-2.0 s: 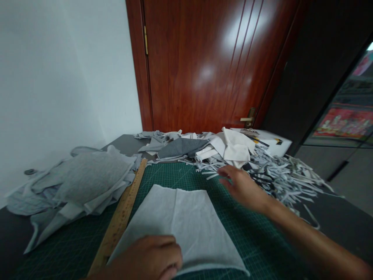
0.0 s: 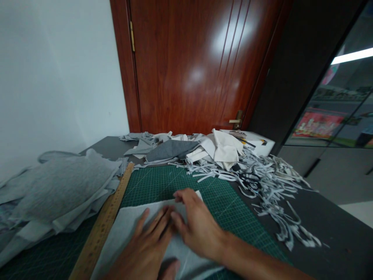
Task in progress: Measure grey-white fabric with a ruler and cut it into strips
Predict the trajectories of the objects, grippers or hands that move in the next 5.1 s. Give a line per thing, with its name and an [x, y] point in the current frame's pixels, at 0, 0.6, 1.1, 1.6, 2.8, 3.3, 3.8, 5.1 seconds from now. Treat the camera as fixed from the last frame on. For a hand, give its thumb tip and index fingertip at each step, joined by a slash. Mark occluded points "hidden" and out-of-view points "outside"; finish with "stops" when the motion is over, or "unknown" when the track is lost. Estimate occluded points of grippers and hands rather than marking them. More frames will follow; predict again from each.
grey-white fabric piece: [160, 240] [155, 243] [155, 243] [155, 243] [155, 243] [154, 240] [157, 230] [157, 231]
wooden ruler: [108, 215] [108, 215] [99, 227] [89, 198] [159, 228] [158, 212] stops
left hand: [169, 264]/[180, 227] [163, 246]/[171, 214] [121, 203]/[128, 191] [114, 182]/[126, 170] [151, 264]/[174, 229] [176, 238]/[194, 228] [196, 229]/[203, 226] [219, 264]/[205, 202]
right hand: [177, 215]/[173, 199] [163, 269]/[169, 207] [164, 272]/[169, 208] [163, 270]/[170, 210] [196, 215]/[196, 193] [191, 205]/[189, 196] [196, 207]/[200, 205] [219, 251]/[213, 238]

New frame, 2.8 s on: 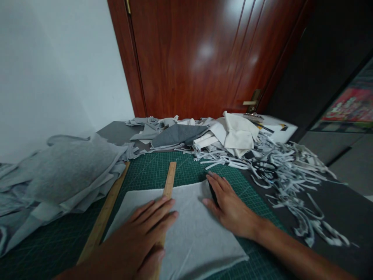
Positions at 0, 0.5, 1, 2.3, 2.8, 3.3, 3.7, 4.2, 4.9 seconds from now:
grey-white fabric piece: [178, 229] [160, 223] [164, 215] [163, 217] [181, 220] stops
wooden ruler: [163, 218] [163, 200] [163, 200] [163, 200] [163, 200] [164, 201] [160, 205] [215, 213] [215, 214]
left hand: [157, 247]/[180, 217] [182, 225]/[201, 217] [203, 217]/[210, 214] [227, 254]/[213, 190] [224, 250]/[216, 189] [165, 211]/[173, 200] [153, 206]/[165, 191] [208, 207]/[212, 196] [202, 223]/[219, 200]
right hand: [203, 202]/[203, 180] [198, 192]/[195, 183] [203, 195]/[207, 193] [227, 238]/[221, 226] [227, 272]/[210, 218] [233, 279]/[207, 211] outside/[207, 211] outside/[207, 210] outside/[208, 209]

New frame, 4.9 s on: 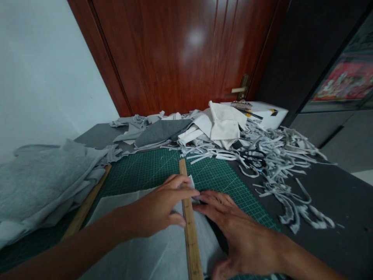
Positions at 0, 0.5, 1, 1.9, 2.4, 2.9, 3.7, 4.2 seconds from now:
wooden ruler: [189, 216] [187, 213] [186, 212] [187, 213] [186, 209] stops
left hand: [183, 224]/[201, 197] [180, 229]/[190, 201] [179, 232]/[189, 201] [180, 232]/[189, 200] [184, 231]/[190, 202] [181, 226]/[188, 200] [185, 234]/[190, 204] [187, 238]/[192, 200]
right hand: outside/[191, 207] outside/[191, 206] outside/[190, 206] [216, 272]/[194, 208] [215, 256]/[198, 199] [260, 168]/[256, 172] [266, 159]/[264, 165] [175, 172]/[183, 174]

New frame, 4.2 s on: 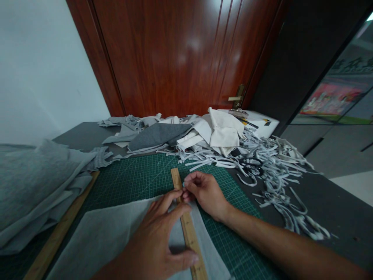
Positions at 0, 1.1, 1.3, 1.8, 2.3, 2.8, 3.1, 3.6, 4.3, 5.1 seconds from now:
wooden ruler: [186, 221] [186, 217] [186, 217] [187, 219] [188, 223] [190, 231] [190, 233] [190, 232] [190, 234] [182, 236]
small blue tailor's chalk: [184, 184] [186, 186] [185, 186] hidden hidden hidden hidden hidden [200, 232] [188, 216]
left hand: [189, 257]/[193, 212] [186, 255]/[189, 203] [184, 255]/[189, 202] [188, 257]/[188, 203] [192, 257]/[187, 203] [191, 254]/[190, 210] [191, 254]/[189, 212] [190, 256]/[188, 210] [195, 265]/[198, 215] [124, 242]/[142, 211]
right hand: [177, 181]/[185, 183] [187, 188]/[185, 188] [187, 188]/[186, 189] [189, 188]/[185, 192] [193, 201]/[189, 208] [201, 224]/[198, 233] [202, 227]/[200, 237] outside [199, 237]/[195, 239] [187, 216]/[190, 217]

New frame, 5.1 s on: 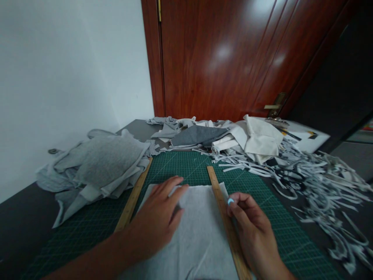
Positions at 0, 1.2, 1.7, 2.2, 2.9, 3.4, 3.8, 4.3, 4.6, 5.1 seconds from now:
grey-white fabric piece: [186, 232] [186, 232] [186, 232] [186, 232] [195, 233] [193, 233] [190, 234] [192, 234] stops
wooden ruler: [226, 215] [224, 219] [174, 227] [145, 232] [134, 229] stops
small blue tailor's chalk: [230, 201] [237, 201] [223, 209] [217, 214] [183, 199] [177, 203] [175, 204] [175, 205] [174, 206] [182, 207]
left hand: [179, 208]/[189, 190] [231, 254]/[232, 233] [191, 265]/[191, 234] [145, 221]/[151, 194] [152, 215]/[153, 195] [155, 204]/[156, 188] [144, 196]/[144, 175] unknown
right hand: [231, 200]/[230, 204] [237, 201]/[237, 203] [222, 209]/[222, 211] [218, 216]/[217, 216] [184, 198]/[183, 200] [179, 203]/[176, 205] [177, 204]/[175, 207] [177, 204]/[174, 208] [176, 205]/[174, 207] [182, 206]/[181, 209]

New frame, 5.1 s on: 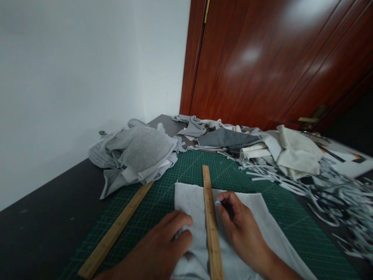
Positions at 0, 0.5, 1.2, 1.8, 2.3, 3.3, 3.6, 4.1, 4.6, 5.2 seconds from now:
grey-white fabric piece: [227, 233] [236, 234] stops
wooden ruler: [211, 218] [211, 218] [211, 218] [211, 218] [211, 218] [222, 215] [213, 215] [190, 214] [189, 217] [185, 222]
small blue tailor's chalk: [218, 203] [229, 206] [207, 209] [198, 210] [198, 210] [218, 193] [224, 188] [200, 209] [201, 206] [199, 209]
left hand: [170, 270]/[189, 260] [184, 247]/[181, 273] unknown
right hand: [219, 203]/[217, 205] [230, 205]/[228, 209] [213, 216]/[204, 217] [201, 214]/[193, 215] [201, 215]/[193, 218] unknown

